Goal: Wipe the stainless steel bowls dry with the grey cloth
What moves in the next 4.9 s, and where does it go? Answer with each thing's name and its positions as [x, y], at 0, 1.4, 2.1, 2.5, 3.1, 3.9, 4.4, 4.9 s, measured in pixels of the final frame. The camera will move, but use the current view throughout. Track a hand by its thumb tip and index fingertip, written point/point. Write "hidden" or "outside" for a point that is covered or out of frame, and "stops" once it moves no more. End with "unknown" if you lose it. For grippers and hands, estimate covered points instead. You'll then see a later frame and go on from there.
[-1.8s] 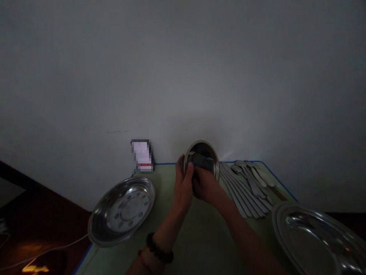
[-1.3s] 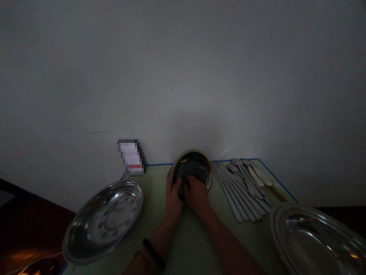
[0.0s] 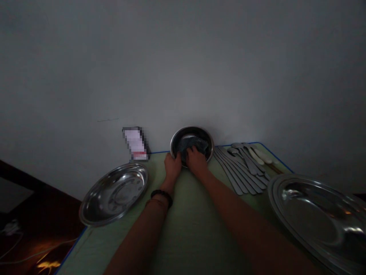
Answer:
small stainless steel bowl: [192, 147] [182, 158] [182, 156] [184, 161] [193, 167] [185, 160] [191, 146] [193, 149]
grey cloth: [192, 146] [180, 154] [181, 155] [198, 132] [186, 142] [198, 148] [208, 147] hidden
left hand: [178, 152]/[179, 154] [169, 162]/[163, 156] [172, 161]/[165, 154] [167, 161]/[171, 157] [180, 168]/[180, 155] [174, 166]/[161, 151] [186, 165]/[178, 152] [185, 165]/[175, 152]
right hand: [188, 154]/[187, 153] [182, 160]/[183, 154] [183, 171]/[179, 165] [207, 127]/[203, 128] [194, 147]/[187, 136] [196, 149]/[199, 153] [204, 147]/[205, 147] unknown

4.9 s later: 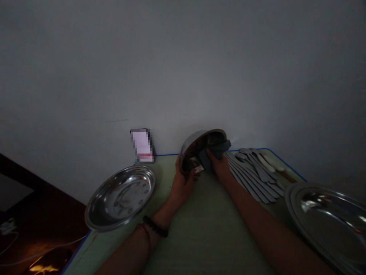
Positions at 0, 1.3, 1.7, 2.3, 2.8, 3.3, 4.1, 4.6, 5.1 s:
small stainless steel bowl: [202, 151] [192, 148] [197, 152] [199, 152] [198, 152] [194, 152] [200, 152] [201, 151] [196, 149]
grey cloth: hidden [208, 154] [213, 152] [214, 152] [213, 152] [209, 153] [215, 151] [216, 151] [213, 150]
left hand: [195, 168]/[183, 154] [199, 169]/[196, 170] [192, 167]/[191, 168] [190, 165]/[189, 169] [193, 167]/[191, 171] [198, 171]/[194, 177] [191, 165]/[189, 163] [195, 167]/[194, 166] [195, 167]/[194, 168]

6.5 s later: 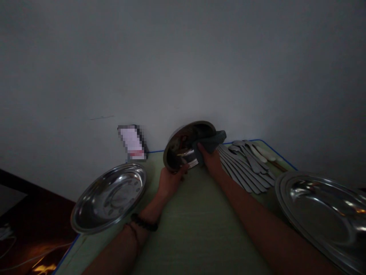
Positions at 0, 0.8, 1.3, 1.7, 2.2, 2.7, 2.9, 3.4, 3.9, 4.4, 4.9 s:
left hand: [188, 164]/[185, 170] [188, 164]/[186, 162] [188, 164]/[186, 167] [186, 163]/[181, 160] [187, 164]/[183, 163] [189, 165]/[187, 167] [187, 164]/[183, 163] [189, 166]/[188, 166] [187, 163]/[185, 163] [185, 161]/[184, 162] [186, 161]/[187, 166]

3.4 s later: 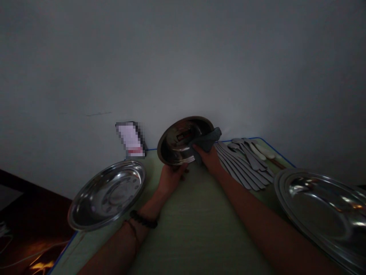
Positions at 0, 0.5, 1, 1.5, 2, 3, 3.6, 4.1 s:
left hand: [189, 163]/[187, 163] [186, 160]/[184, 160] [184, 159]/[184, 159] [185, 158]/[187, 163] [185, 159]/[185, 160] [183, 160]/[176, 157] [186, 162]/[179, 158] [189, 165]/[186, 164]
right hand: [194, 145]/[196, 143] [203, 138]/[201, 140] [194, 145]/[195, 144] [196, 143]/[196, 143] [209, 139]/[204, 136] [203, 140]/[204, 141] [201, 141]/[202, 142] [199, 142]/[202, 143]

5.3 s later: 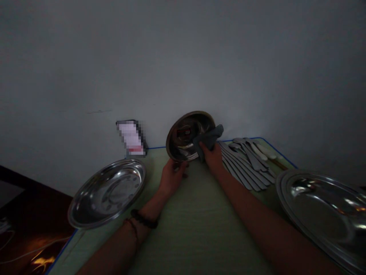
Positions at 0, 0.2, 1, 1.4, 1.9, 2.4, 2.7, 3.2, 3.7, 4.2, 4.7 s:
small stainless steel bowl: [190, 137] [194, 136] [191, 145] [189, 144] [186, 142] [194, 142] [194, 143] [192, 143] [193, 142] [188, 139] [190, 142]
left hand: [187, 161]/[184, 159] [185, 160]/[181, 157] [184, 161]/[180, 156] [189, 163]/[184, 156] [193, 166]/[189, 159] [193, 165]/[191, 166] [193, 166]/[191, 169] [193, 168]/[191, 172] [192, 166]/[190, 169] [193, 161]/[194, 166] [184, 158]/[183, 159]
right hand: [200, 142]/[204, 141] [202, 141]/[205, 141] [202, 140]/[202, 143] [200, 141]/[199, 145] [196, 143]/[197, 146] [204, 139]/[204, 140] [204, 139]/[204, 140] [203, 139]/[203, 142] [199, 140]/[200, 143] [193, 145]/[196, 146] [206, 140]/[209, 134]

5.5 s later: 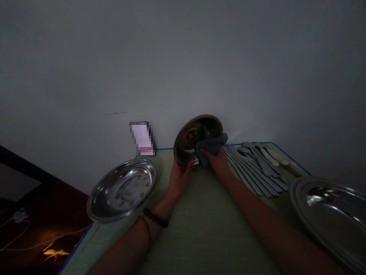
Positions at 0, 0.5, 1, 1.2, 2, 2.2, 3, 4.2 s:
small stainless steel bowl: [198, 141] [201, 143] [196, 142] [193, 130] [186, 115] [185, 118] [191, 125] [189, 123]
grey cloth: [210, 146] [213, 143] [216, 139] [222, 123] [221, 114] [218, 117] [221, 122] [233, 113]
left hand: [194, 159]/[188, 152] [187, 157]/[183, 149] [191, 158]/[187, 151] [180, 144]/[168, 124] [173, 118]/[172, 111] [167, 116]/[168, 114] unknown

